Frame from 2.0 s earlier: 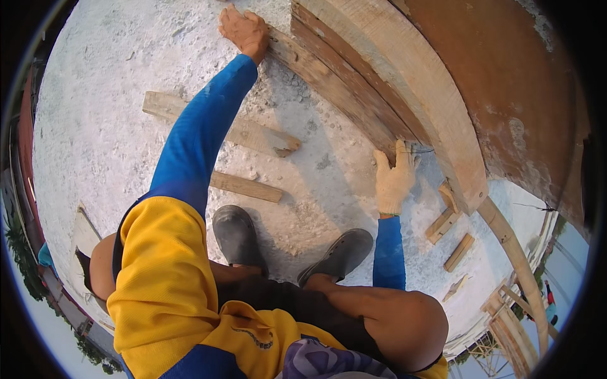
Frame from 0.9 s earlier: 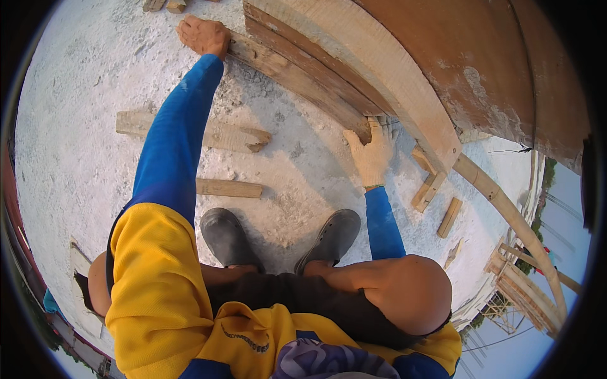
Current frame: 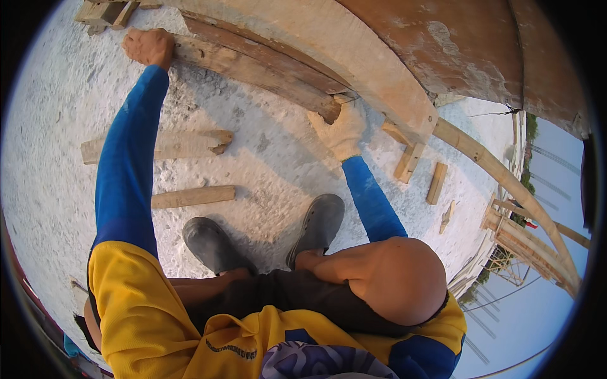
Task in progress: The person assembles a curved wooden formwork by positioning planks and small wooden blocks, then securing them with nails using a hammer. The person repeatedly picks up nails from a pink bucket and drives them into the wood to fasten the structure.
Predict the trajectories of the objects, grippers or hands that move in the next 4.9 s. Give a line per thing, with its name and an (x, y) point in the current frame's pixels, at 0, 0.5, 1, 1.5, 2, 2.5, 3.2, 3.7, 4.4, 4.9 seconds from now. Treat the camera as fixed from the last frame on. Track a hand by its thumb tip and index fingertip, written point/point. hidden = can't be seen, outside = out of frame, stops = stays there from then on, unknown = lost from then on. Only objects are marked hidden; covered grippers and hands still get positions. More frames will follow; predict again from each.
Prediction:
weathered wooden plank: (251, 72) (236, 77) (236, 76) (234, 73) (250, 70) stops
left hand: (153, 29)/(138, 30) (150, 35)/(143, 36) (148, 36)/(134, 33) (146, 34)/(133, 33) (154, 31)/(137, 25) (163, 31)/(155, 28) (165, 32)/(151, 20) (160, 36)/(151, 32) (165, 15)/(141, 21) (153, 22)/(143, 25)
right hand: (309, 113)/(333, 98) (301, 114)/(328, 94) (301, 112)/(329, 88) (301, 115)/(322, 92) (312, 114)/(332, 98) (316, 111)/(337, 95) stops

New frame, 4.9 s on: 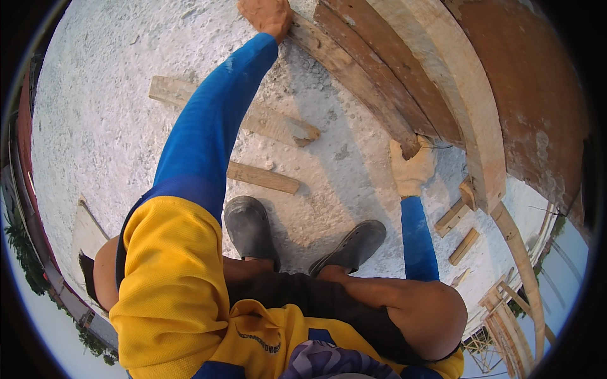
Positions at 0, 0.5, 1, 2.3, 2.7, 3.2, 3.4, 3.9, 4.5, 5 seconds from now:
left hand: outside outside (268, 4)/outside outside outside outside stops
right hand: (393, 142)/(417, 134) (394, 141)/(418, 133) (394, 141)/(418, 135) (413, 136)/(418, 135) (427, 137)/(429, 137) (428, 135)/(431, 136) (426, 134)/(429, 137) stops

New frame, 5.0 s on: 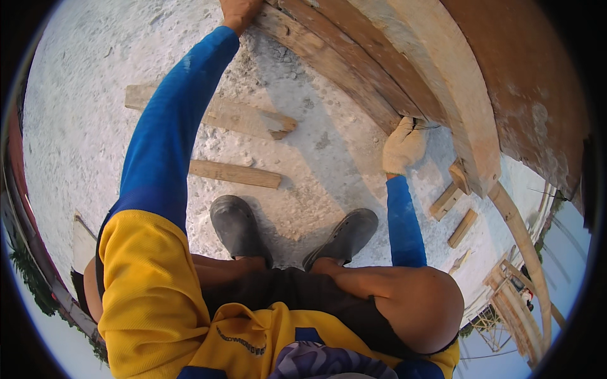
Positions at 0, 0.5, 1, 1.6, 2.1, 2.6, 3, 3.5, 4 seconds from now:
right hand: (408, 116)/(415, 113) (410, 116)/(418, 112) (411, 116)/(416, 115) (410, 114)/(416, 114) (404, 117)/(410, 115) (408, 114)/(410, 117) (406, 137)/(413, 138) (423, 133)/(432, 132) (430, 130)/(440, 129)

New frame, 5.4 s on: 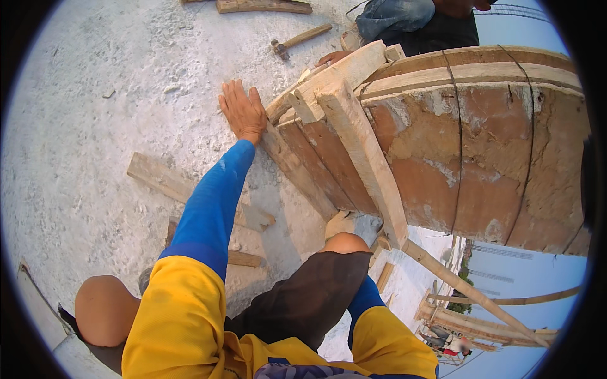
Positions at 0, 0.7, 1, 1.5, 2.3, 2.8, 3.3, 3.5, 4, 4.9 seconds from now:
right hand: (344, 204)/(358, 203) (350, 205)/(360, 204) (349, 206)/(360, 204) (349, 207)/(358, 206) (349, 210)/(357, 207) (349, 212)/(357, 209) (349, 213)/(356, 211) (352, 215)/(359, 213) (334, 207)/(341, 202) (321, 202)/(327, 200)

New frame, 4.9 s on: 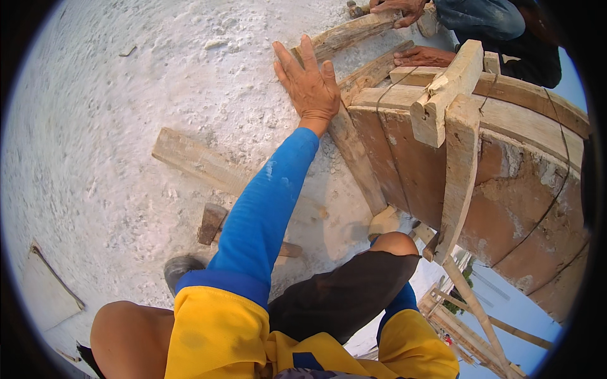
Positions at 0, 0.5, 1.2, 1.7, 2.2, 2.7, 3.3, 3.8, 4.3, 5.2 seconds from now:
weathered wooden plank: (357, 159) (349, 154) (346, 150) (348, 152) (349, 152) (349, 151) (349, 151) (337, 146) (342, 148) (350, 162)
left hand: (331, 60)/(303, 36) (316, 56)/(294, 35) (328, 51)/(313, 38) (335, 57)/(325, 43) (328, 61)/(326, 43) (330, 60)/(326, 45) (327, 58)/(317, 35) (317, 48)/(299, 32) (313, 25)/(278, 14) (257, 198)/(289, 184)
right hand: (368, 188)/(373, 185) (383, 208)/(383, 208) (390, 198)/(396, 201) (389, 198)/(394, 198) (390, 203)/(394, 202) (391, 205)/(395, 203) (390, 206)/(395, 203) (386, 194)/(394, 195) (386, 220)/(394, 217) (386, 223)/(390, 219)

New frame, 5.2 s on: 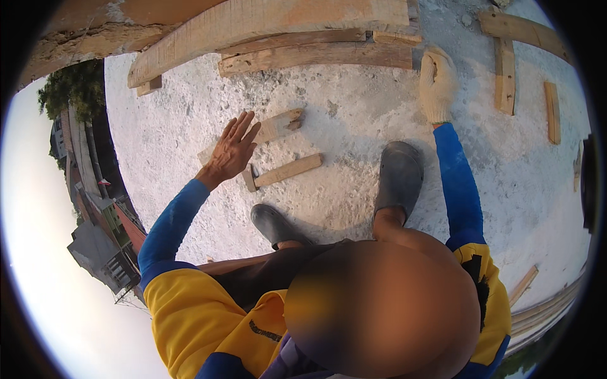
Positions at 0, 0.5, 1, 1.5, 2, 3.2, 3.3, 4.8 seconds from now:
weathered wooden plank: (318, 55) (318, 55) (318, 55) (318, 55) (318, 55) (319, 62) (321, 64) (326, 64)
wooden-handled hammer: (281, 173) (275, 175) (279, 172) (279, 181) (419, 113) (465, 118) stops
left hand: (252, 145)/(260, 121) (227, 208)/(219, 192) (240, 191)/(234, 171) (245, 172)/(242, 152) (262, 153)/(265, 132) (257, 51)/(243, 75) (258, 50)/(243, 75) (277, 45)/(249, 71)
right hand: (422, 58)/(426, 49) (300, 185)/(290, 171) (289, 179)/(286, 171) (292, 185)/(286, 171) (431, 148)/(444, 126) (405, 96)/(416, 81) (406, 98)/(417, 82) outside

